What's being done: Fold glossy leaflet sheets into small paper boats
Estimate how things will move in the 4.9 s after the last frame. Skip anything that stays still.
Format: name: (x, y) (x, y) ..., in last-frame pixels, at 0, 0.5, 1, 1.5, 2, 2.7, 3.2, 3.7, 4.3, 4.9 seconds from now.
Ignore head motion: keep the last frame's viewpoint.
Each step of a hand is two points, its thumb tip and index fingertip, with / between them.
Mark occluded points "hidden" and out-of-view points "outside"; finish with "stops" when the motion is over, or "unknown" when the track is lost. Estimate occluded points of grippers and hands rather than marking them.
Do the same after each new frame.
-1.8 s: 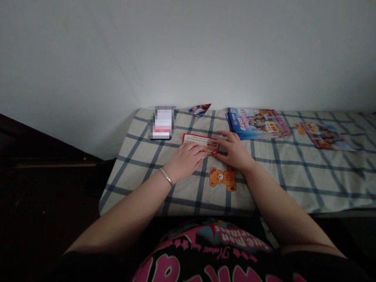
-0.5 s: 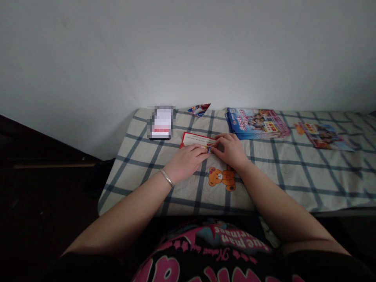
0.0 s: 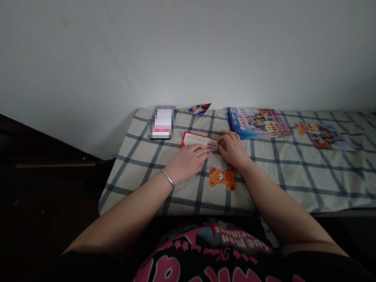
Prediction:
left hand: (204, 162)/(210, 156) (206, 162)/(211, 155) (208, 162)/(212, 154) (209, 162)/(211, 155) (203, 163)/(207, 157) (197, 161)/(202, 158) (197, 161)/(204, 145) (197, 158)/(200, 150) (194, 150)/(196, 146) (195, 152)/(203, 144)
right hand: (219, 145)/(217, 143) (215, 150)/(215, 134) (221, 148)/(216, 134) (218, 149)/(215, 134) (219, 149)/(215, 135) (212, 151)/(206, 139) (210, 154)/(204, 148) (207, 156)/(204, 151) (214, 147)/(212, 146) (217, 144)/(217, 144)

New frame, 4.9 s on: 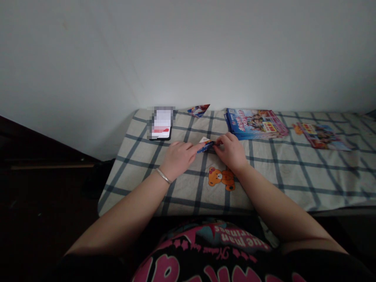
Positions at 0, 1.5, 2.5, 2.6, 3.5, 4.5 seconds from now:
left hand: (195, 152)/(203, 144) (196, 152)/(197, 152) (199, 156)/(202, 153) (199, 156)/(202, 153) (198, 157)/(205, 156) (198, 156)/(205, 155)
right hand: (216, 145)/(216, 144) (211, 153)/(209, 153) (212, 153)/(211, 153) (212, 155)/(211, 153) (213, 149)/(211, 150) (213, 149)/(214, 147)

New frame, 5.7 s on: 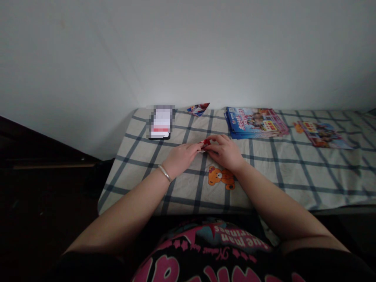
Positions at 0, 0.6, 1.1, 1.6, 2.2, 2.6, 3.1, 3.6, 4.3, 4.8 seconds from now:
partly folded glossy leaflet: (204, 146) (205, 146) (204, 149) (204, 151) (203, 144) (204, 144) (203, 141) (205, 141) (209, 142) (212, 143)
left hand: (198, 152)/(202, 148) (198, 152)/(202, 147) (198, 153)/(201, 153) (198, 152)/(201, 151) (191, 146)/(192, 144) (194, 150)/(198, 146) (199, 156)/(202, 147) (203, 158)/(204, 146) (202, 158)/(203, 156) (201, 161)/(203, 160)
right hand: (209, 150)/(204, 150) (213, 148)/(211, 149) (208, 150)/(209, 146) (208, 151)/(206, 151) (214, 145)/(214, 148) (216, 145)/(216, 142) (212, 151)/(211, 153) (209, 157)/(205, 158) (209, 155)/(208, 156) (210, 156)/(209, 156)

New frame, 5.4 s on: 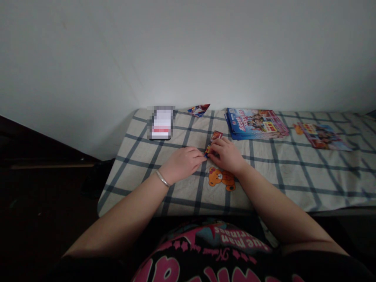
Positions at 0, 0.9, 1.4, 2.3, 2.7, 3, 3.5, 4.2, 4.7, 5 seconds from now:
partly folded glossy leaflet: (212, 144) (212, 144) (211, 144) (211, 145) (210, 144) (211, 143) (211, 142) (201, 147) (205, 144) (209, 146)
left hand: (201, 162)/(206, 160) (203, 166)/(207, 159) (203, 166)/(204, 161) (204, 164)/(203, 162) (204, 163)/(203, 161) (203, 163)/(201, 162) (203, 162)/(201, 161) (203, 159)/(198, 140) (200, 153)/(202, 138) (200, 154)/(204, 148)
right hand: (209, 154)/(209, 154) (209, 154)/(209, 150) (209, 153)/(209, 149) (210, 155)/(210, 134) (217, 152)/(213, 133) (218, 150)/(216, 132) (213, 149)/(216, 138) (211, 152)/(209, 146) (213, 146)/(210, 140) (214, 145)/(213, 142)

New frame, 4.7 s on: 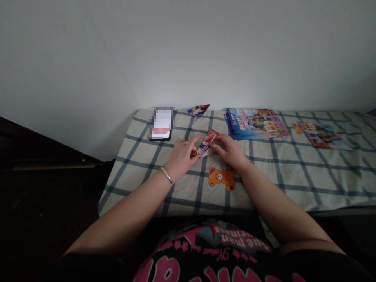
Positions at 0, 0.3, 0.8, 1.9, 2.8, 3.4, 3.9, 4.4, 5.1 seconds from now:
partly folded glossy leaflet: (205, 144) (209, 147) (210, 141) stops
left hand: (200, 153)/(202, 138) (200, 154)/(204, 148) (200, 154)/(207, 143) (201, 162)/(202, 160) (202, 163)/(208, 155) (203, 162)/(208, 154) (204, 162)/(208, 155) (200, 160)/(204, 156) (203, 161)/(208, 154)
right hand: (213, 146)/(210, 140) (214, 145)/(213, 142) (215, 148)/(212, 147) (210, 153)/(208, 153) (211, 149)/(211, 151) (211, 149)/(211, 149) (211, 149)/(210, 148) (211, 149)/(210, 147) (211, 150)/(211, 134)

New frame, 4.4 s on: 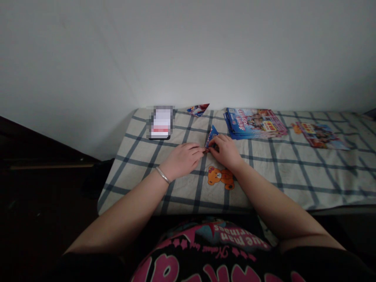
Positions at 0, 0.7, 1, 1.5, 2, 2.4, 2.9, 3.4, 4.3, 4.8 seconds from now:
partly folded glossy leaflet: (211, 139) (211, 140) (212, 139) (211, 139) (204, 140) (203, 140) (202, 133) (207, 137) (206, 142) (207, 142)
left hand: (200, 159)/(204, 155) (202, 160)/(207, 153) (200, 160)/(206, 154) (197, 158)/(202, 154) (199, 151)/(200, 142) (199, 146)/(198, 142) (201, 144)/(203, 135) (205, 148)/(207, 134) (206, 149)/(201, 126) (203, 148)/(206, 129)
right hand: (210, 148)/(209, 147) (210, 149)/(211, 134) (214, 148)/(212, 132) (217, 146)/(213, 133) (213, 148)/(208, 137) (211, 148)/(208, 137) (207, 143)/(202, 129) (205, 143)/(206, 132) (208, 145)/(205, 132) (210, 145)/(205, 130)

